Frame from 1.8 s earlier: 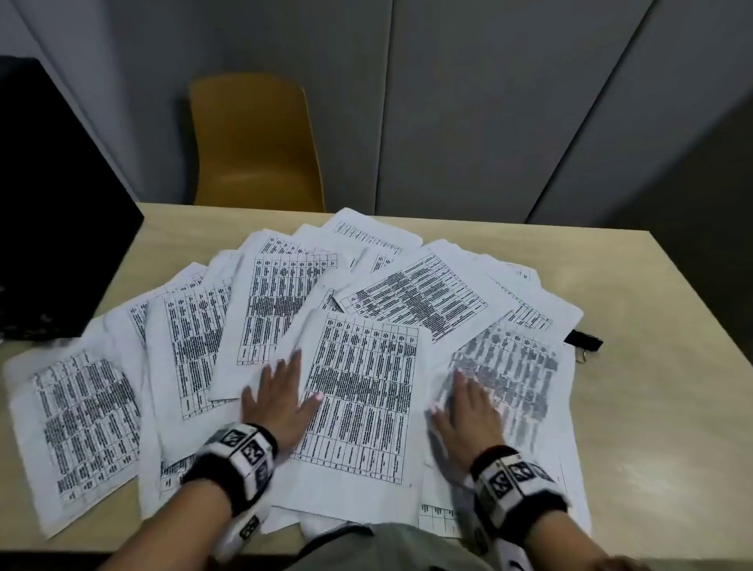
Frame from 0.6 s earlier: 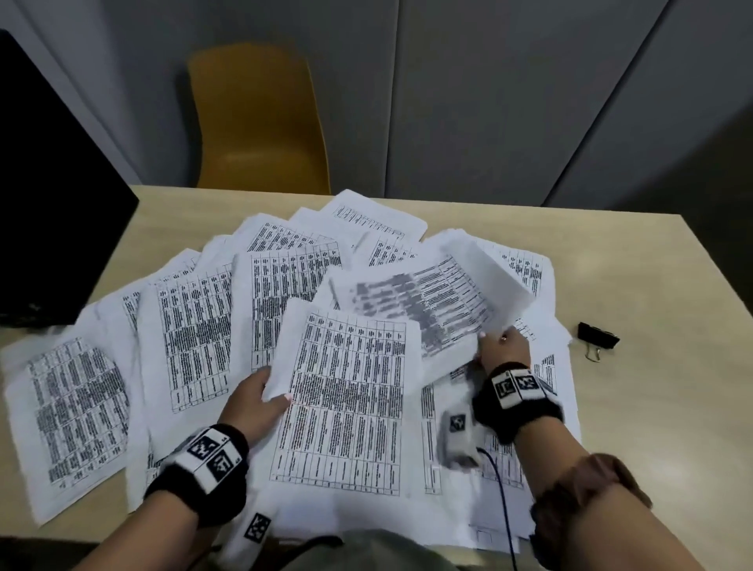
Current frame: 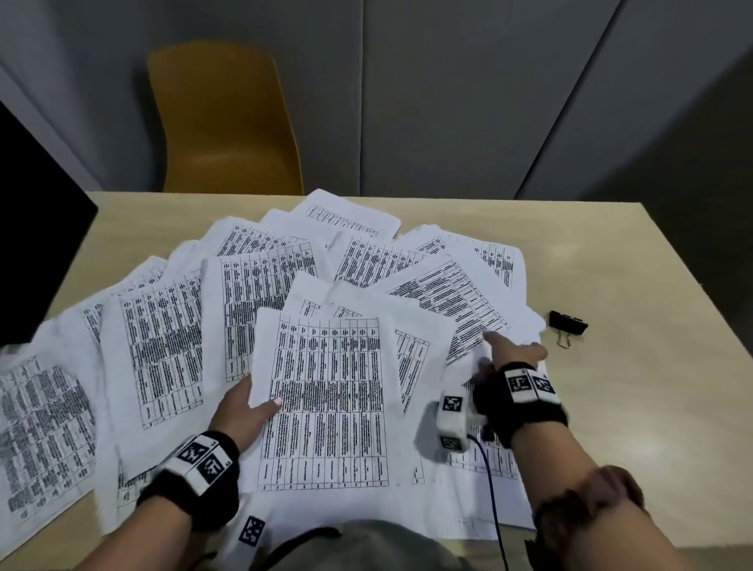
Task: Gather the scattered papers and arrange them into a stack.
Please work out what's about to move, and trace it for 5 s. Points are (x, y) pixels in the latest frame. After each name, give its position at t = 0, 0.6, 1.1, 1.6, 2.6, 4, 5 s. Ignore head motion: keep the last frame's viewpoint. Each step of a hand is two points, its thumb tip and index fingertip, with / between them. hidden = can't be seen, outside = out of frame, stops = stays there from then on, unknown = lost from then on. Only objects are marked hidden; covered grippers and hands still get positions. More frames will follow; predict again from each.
stack of printed papers: (327, 406) (351, 399) (355, 382) (342, 393) (342, 390) (293, 389) (289, 385)
left hand: (279, 399)/(272, 375) (303, 381)/(290, 363) (249, 392)/(247, 372) (231, 404)/(220, 391) (161, 424)/(160, 400) (231, 419)/(206, 410) (232, 419)/(224, 414)
right hand: (486, 334)/(527, 349) (414, 387)/(425, 379) (421, 391)/(431, 385) (408, 394)/(418, 383) (409, 392)/(423, 385) (448, 326)/(450, 340) (378, 403)/(400, 385)

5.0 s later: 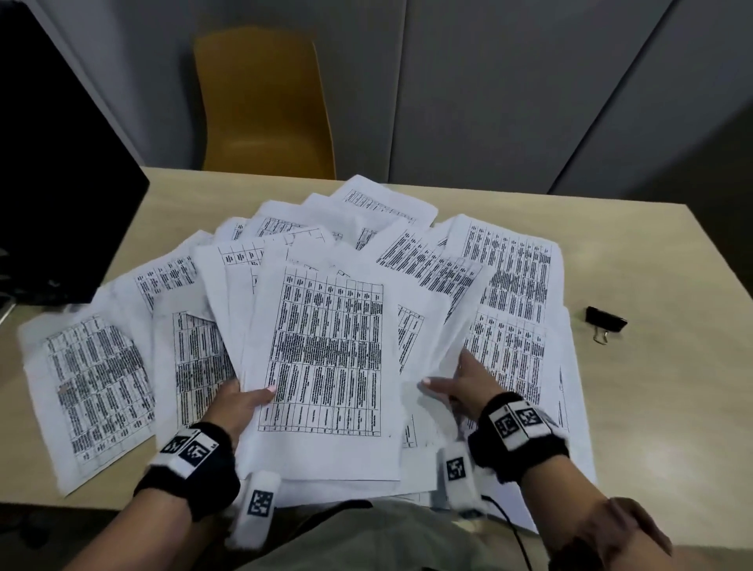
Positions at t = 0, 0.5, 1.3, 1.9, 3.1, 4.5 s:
stack of printed papers: (329, 359) (363, 368) (396, 356) (394, 359) (400, 353) (391, 356)
fanned bunch of printed sheets: (294, 233) (294, 233) (285, 289) (287, 291) (289, 274) (356, 292)
left hand: (275, 387)/(267, 381) (308, 387)/(299, 380) (279, 371)/(262, 334) (232, 342)/(175, 316) (255, 337)/(256, 334) (288, 327)/(283, 316)
right hand: (416, 382)/(436, 367) (424, 359)/(448, 372) (445, 383)/(451, 381) (445, 383)/(449, 381) (449, 383)/(452, 380) (444, 381)/(455, 388)

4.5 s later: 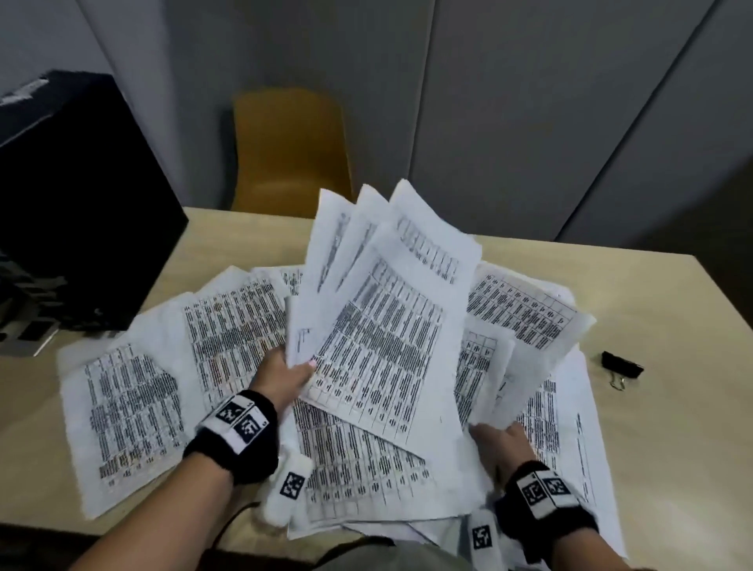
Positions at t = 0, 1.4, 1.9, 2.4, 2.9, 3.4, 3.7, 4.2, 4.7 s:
stack of printed papers: (412, 394) (415, 394) (422, 397) (423, 394) (409, 395) (409, 395) (408, 388) (359, 397) (371, 412)
printed sheets with tables: (129, 412) (242, 339) (247, 335) (214, 271) (372, 373) hidden hidden hidden hidden
printed sheets with tables: (541, 418) hidden hidden hidden hidden hidden hidden (486, 411) (500, 421)
left hand: (315, 361)/(309, 351) (193, 398)/(134, 394) (226, 368)/(192, 387) (178, 308)/(143, 304) (324, 383)/(307, 357) (337, 377)/(314, 351) (342, 381)/(332, 360) (298, 397)/(293, 390) (313, 412)/(311, 400)
right hand: (463, 422)/(474, 430) (451, 414)/(476, 425) (451, 420)/(457, 421) (447, 415)/(461, 414) (450, 408)/(455, 426) (454, 421)/(465, 408) (466, 421)/(470, 421) (526, 389)/(545, 380) (540, 402)/(534, 395)

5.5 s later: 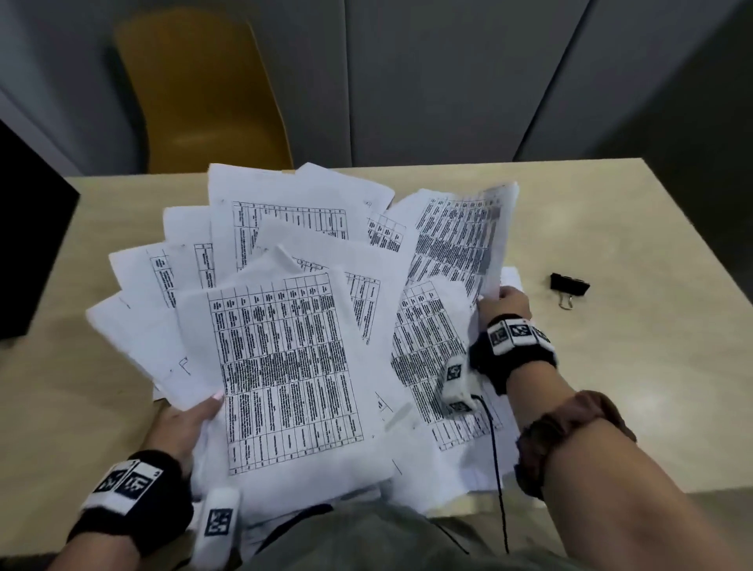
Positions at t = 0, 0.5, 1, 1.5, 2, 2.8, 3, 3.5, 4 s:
stack of printed papers: (286, 374) (296, 357) (299, 358) (303, 363) (305, 364) (298, 359) (296, 366) (315, 361) (306, 351)
printed sheets with tables: (429, 347) (436, 348) (428, 339) (436, 338) (477, 310) (450, 263) (383, 333) hidden hidden
printed sheets with tables: (505, 328) (505, 328) (505, 328) (505, 328) (505, 328) (505, 328) (505, 328) (505, 328) (464, 348)
left hand: (228, 390)/(230, 406) (239, 383)/(234, 385) (238, 386)/(233, 372) (239, 383)/(239, 370) (240, 384)/(238, 371) (241, 385)/(238, 375) (236, 373)/(238, 366) (249, 377)/(241, 370) (245, 389)/(239, 374)
right hand: (485, 298)/(486, 298) (447, 341)/(456, 360) (424, 357)/(449, 341) (433, 357)/(453, 345) (530, 315)/(527, 319) (506, 270)/(505, 269) (440, 309)/(440, 313) (389, 341)/(389, 341) (511, 339)/(548, 324)

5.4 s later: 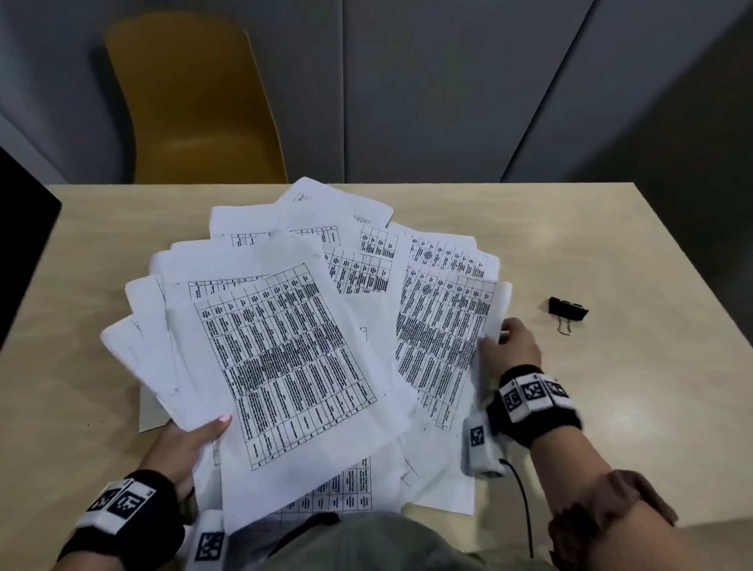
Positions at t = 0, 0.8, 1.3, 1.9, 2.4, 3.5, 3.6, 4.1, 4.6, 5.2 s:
stack of printed papers: (286, 365) (293, 368) (297, 370) (298, 370) (289, 375) (308, 361) (297, 350) (286, 344) (301, 352) (306, 364)
printed sheets with tables: (441, 341) (448, 339) (487, 290) (527, 252) (405, 264) hidden hidden hidden hidden hidden
printed sheets with tables: hidden hidden (418, 317) (418, 317) hidden (417, 301) (419, 303) (411, 322) (426, 322) (534, 234)
right hand: (483, 336)/(492, 331) (436, 379)/(457, 369) (521, 344)/(517, 341) (597, 296)/(583, 276) (461, 309)/(459, 325) (438, 331)/(453, 317) (456, 327)/(485, 309) (433, 377)/(458, 361) (456, 375)/(453, 359) (507, 317)/(510, 314)

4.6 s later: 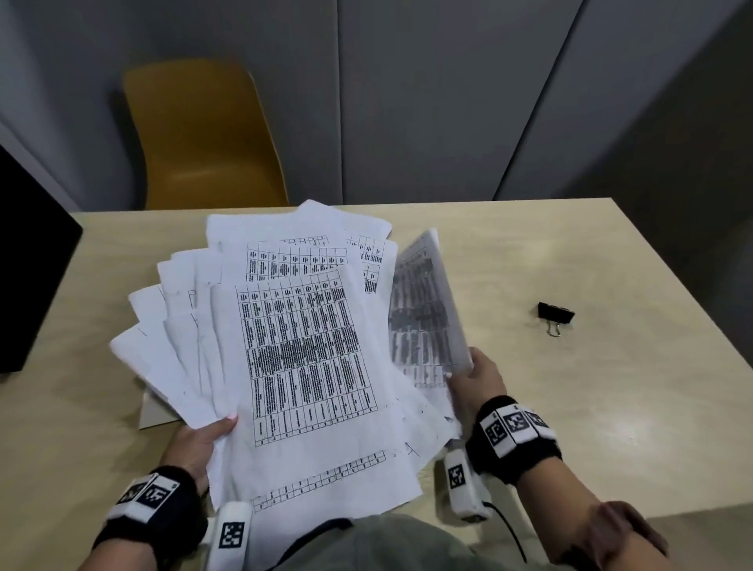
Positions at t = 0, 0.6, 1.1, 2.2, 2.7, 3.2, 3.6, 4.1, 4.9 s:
stack of printed papers: (306, 359) (311, 371) (376, 347) (452, 334) stops
printed sheets with tables: (421, 320) (506, 232) (423, 295) hidden hidden hidden hidden hidden hidden
printed sheets with tables: (344, 220) (344, 220) (344, 220) (344, 220) (344, 220) (305, 243) (310, 246) (283, 257) (271, 343)
left hand: (237, 418)/(239, 406) (243, 420)/(240, 410) (286, 388)/(288, 367) (256, 296)/(239, 272) (255, 315)/(238, 296) (266, 307)/(233, 283) (263, 318)/(232, 282) (213, 341)/(216, 334) (241, 403)/(243, 402)
right hand: (453, 375)/(449, 360) (495, 316)/(497, 312) (429, 378)/(443, 359) (470, 367)/(478, 382) (472, 370)/(484, 385) (478, 370)/(492, 377) (472, 371)/(484, 379) stops

